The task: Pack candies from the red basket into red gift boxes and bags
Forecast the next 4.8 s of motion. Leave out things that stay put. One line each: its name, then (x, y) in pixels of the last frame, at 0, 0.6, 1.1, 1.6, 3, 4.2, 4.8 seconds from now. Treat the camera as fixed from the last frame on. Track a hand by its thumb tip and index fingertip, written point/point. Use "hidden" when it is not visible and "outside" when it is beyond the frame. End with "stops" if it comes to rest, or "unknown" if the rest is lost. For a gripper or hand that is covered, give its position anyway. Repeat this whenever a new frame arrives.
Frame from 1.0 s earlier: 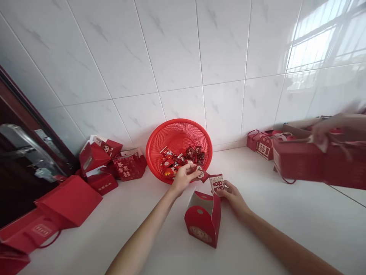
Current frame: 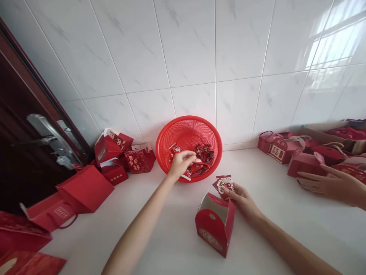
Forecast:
white and red patterned snack packet: (225, 185) (224, 185) (225, 185) (228, 184) (233, 185) stops
orange-red candy with yellow print: hidden (178, 170) (178, 170) (210, 166) (221, 186) stops
left hand: (198, 157)/(197, 155) (179, 155)/(179, 156) (179, 153)/(179, 155) (213, 163)/(210, 161) (197, 157)/(196, 157) (190, 151)/(197, 148) (189, 157)/(192, 152)

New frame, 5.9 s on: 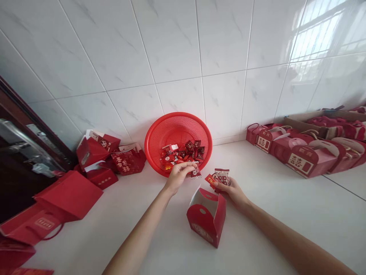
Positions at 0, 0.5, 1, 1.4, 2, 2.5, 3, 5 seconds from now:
small red gift box with gold emblem: (206, 217) (206, 217) (206, 217) (206, 217) (206, 220) (209, 217) (207, 212) (198, 198)
white and red patterned snack packet: (222, 177) (222, 178) (243, 180) (237, 197) (239, 200) (234, 183) (213, 175) (204, 167)
orange-red candy with yellow print: (210, 180) (213, 182) (237, 198) (224, 218) (224, 221) (223, 201) (206, 193) (187, 193)
dark red and white candy packet: (194, 170) (203, 177) (205, 192) (204, 200) (197, 204) hidden hidden hidden
left hand: (195, 167)/(197, 167) (201, 187)/(203, 164) (204, 201)/(216, 189) (202, 205)/(211, 204) (203, 206)/(204, 215) (200, 225)/(214, 204) (201, 224)/(209, 188) (203, 204)/(200, 177)
right hand: (213, 182)/(214, 182) (214, 182)/(212, 180) (241, 198)/(232, 192) (231, 222)/(215, 202) (232, 225)/(228, 213) (228, 205)/(229, 202) (210, 197)/(207, 188) (198, 166)/(195, 160)

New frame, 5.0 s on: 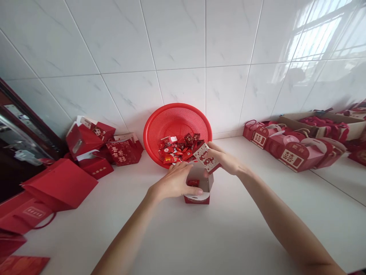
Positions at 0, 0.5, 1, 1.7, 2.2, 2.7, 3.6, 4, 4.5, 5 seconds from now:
white and red patterned snack packet: (206, 158) (202, 167) (198, 169) (196, 175) (197, 175) (196, 176) (196, 181) (198, 182) hidden hidden
left hand: (204, 192)/(200, 168) (201, 190)/(199, 171) (198, 187)/(194, 171) (199, 190)/(195, 169) (201, 190)/(195, 165) (202, 189)/(196, 165) (203, 187)/(195, 163) (197, 182)/(193, 165) (202, 183)/(199, 166) (201, 174)/(203, 172)
right hand: (201, 156)/(197, 151) (201, 168)/(202, 160) (200, 175)/(193, 174) (198, 182)/(192, 181) (201, 180)/(198, 180) (205, 184)/(197, 181) (207, 178)/(208, 185) (206, 173)/(202, 169) (201, 175)/(195, 177) (201, 169)/(195, 170)

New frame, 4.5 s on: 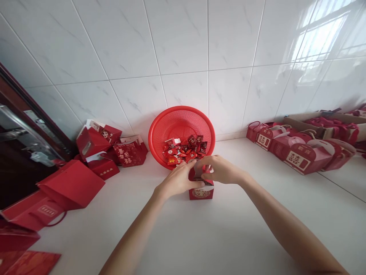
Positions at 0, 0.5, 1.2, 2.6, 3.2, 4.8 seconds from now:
small red gift box with gold emblem: (201, 185) (203, 187) (203, 182) (210, 179) (207, 183) hidden
left hand: (206, 184)/(203, 168) (205, 175)/(207, 173) (198, 176)/(195, 170) (205, 192)/(194, 168) (205, 191)/(197, 169) (204, 198)/(202, 176)
right hand: (205, 176)/(198, 178) (204, 171)/(198, 171) (207, 173)/(201, 174) (209, 168)/(205, 174) (205, 188)/(203, 169) unknown

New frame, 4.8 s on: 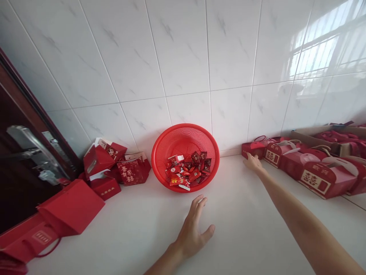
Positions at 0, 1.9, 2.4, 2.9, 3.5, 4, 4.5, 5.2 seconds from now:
red gift bag with oval window: (72, 206) hidden (124, 221) (205, 235) (185, 250) stops
red snack packet with gold print: hidden hidden hidden hidden hidden (193, 175) (192, 170) (210, 198)

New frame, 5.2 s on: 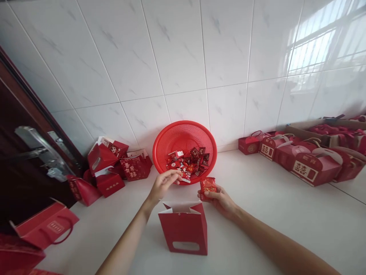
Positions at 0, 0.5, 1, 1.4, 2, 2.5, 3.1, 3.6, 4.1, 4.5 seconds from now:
red gift bag with oval window: (185, 229) (189, 224) (191, 216) stops
small red and white candy: hidden hidden hidden (178, 161) (205, 178) (207, 186) (206, 187) (205, 188) hidden hidden
small orange-red candy: hidden hidden hidden hidden hidden hidden (183, 162) (189, 165) (186, 195) (185, 185)
left hand: (178, 174)/(182, 174) (186, 225)/(192, 204) (174, 165)/(175, 164) (177, 168)/(178, 165) (205, 183)/(207, 182) (191, 171)/(197, 174) (187, 163)/(189, 164) (189, 164)/(188, 162) (183, 190)/(188, 196) (185, 182)/(188, 184)
right hand: (204, 192)/(203, 187) (206, 188)/(204, 187) (207, 185)/(204, 183) (206, 186)/(203, 184) (211, 179)/(205, 180) (206, 185)/(204, 183) (206, 186)/(205, 185) (205, 188)/(202, 185) stops

